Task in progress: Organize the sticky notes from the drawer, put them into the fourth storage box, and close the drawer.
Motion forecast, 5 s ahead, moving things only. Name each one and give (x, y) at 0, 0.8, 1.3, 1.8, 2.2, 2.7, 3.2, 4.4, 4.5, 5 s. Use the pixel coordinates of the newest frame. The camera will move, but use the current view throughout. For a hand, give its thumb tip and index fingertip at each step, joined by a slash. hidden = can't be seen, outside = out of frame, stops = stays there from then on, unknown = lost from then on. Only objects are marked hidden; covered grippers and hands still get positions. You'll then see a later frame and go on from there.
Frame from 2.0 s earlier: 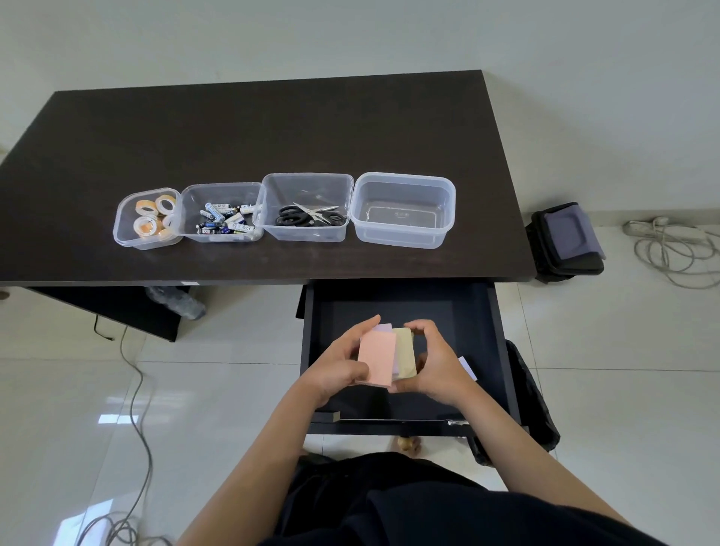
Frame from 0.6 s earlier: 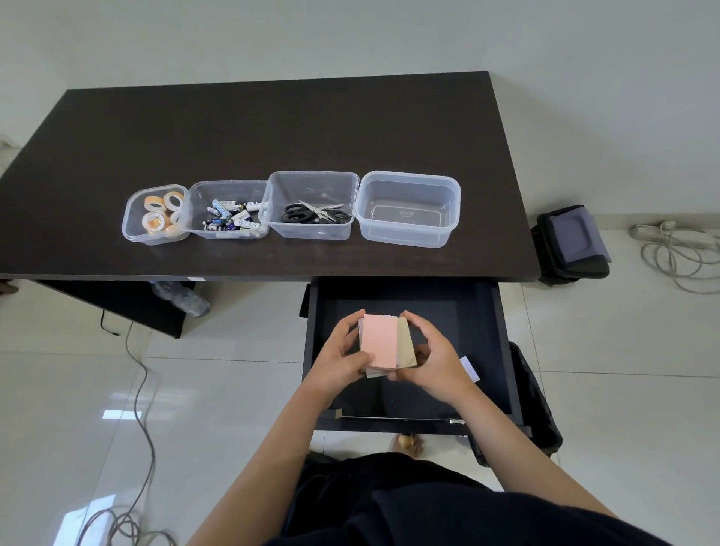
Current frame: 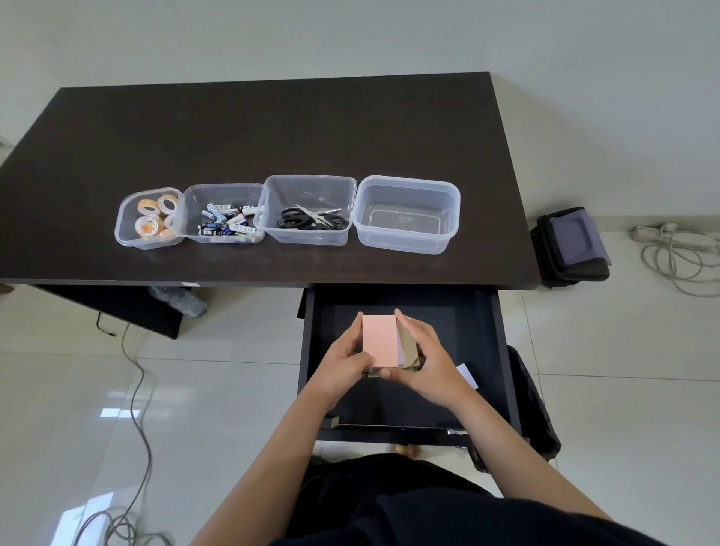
stack of pink and yellow sticky notes: (387, 343) (385, 343) (371, 367) (368, 368) (385, 349) (383, 343) (384, 349) (399, 237) (402, 217) (379, 223)
purple sticky note pad: (466, 377) (466, 377) (447, 385) (433, 369) (417, 309) (397, 305) (393, 328) (403, 208) (406, 188) (374, 203)
left hand: (370, 358)/(365, 312) (377, 353)/(382, 329) (360, 374)/(366, 349) (358, 375)/(364, 350) (374, 358)/(381, 329) (373, 350)/(377, 319) (377, 353)/(376, 318) (380, 216)/(375, 190) (368, 192)/(357, 174) (353, 212)/(361, 200)
right hand: (380, 370)/(397, 310) (384, 364)/(394, 330) (453, 397)/(445, 365) (438, 367)/(438, 352) (416, 343)/(418, 305) (403, 305)/(404, 301) (397, 326)/(407, 309) (401, 215)/(406, 197) (405, 192)/(413, 175) (374, 205)/(383, 192)

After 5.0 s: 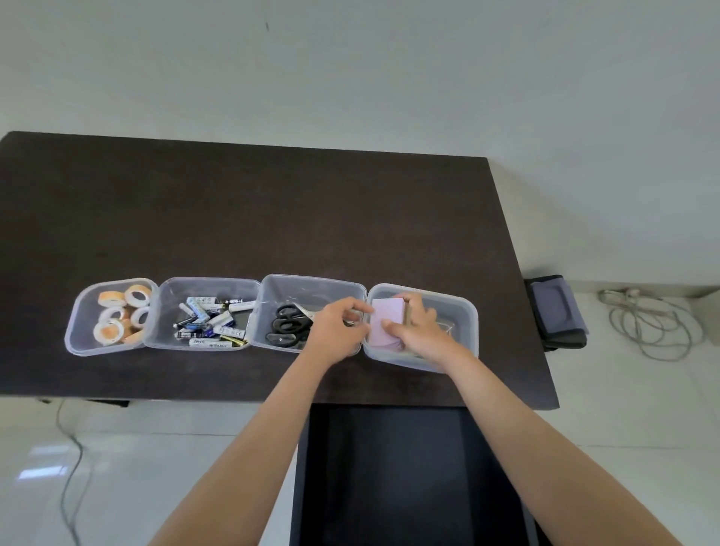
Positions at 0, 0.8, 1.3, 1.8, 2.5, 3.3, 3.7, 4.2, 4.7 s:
black desk drawer: (407, 490) (407, 490) (407, 490) (407, 490) (407, 490) (407, 490) (413, 485) (413, 442) (409, 413)
left hand: (362, 326)/(372, 314) (362, 327)/(372, 311) (363, 326)/(371, 309) (363, 325)/(371, 309) (369, 324)/(371, 307) outside outside (321, 543)/(295, 507) (325, 427)/(293, 414)
right hand: (387, 318)/(394, 300) (386, 332)/(402, 305) (409, 321)/(410, 305) (412, 323)/(412, 321) (387, 333)/(406, 306) outside outside outside (380, 428)/(435, 419)

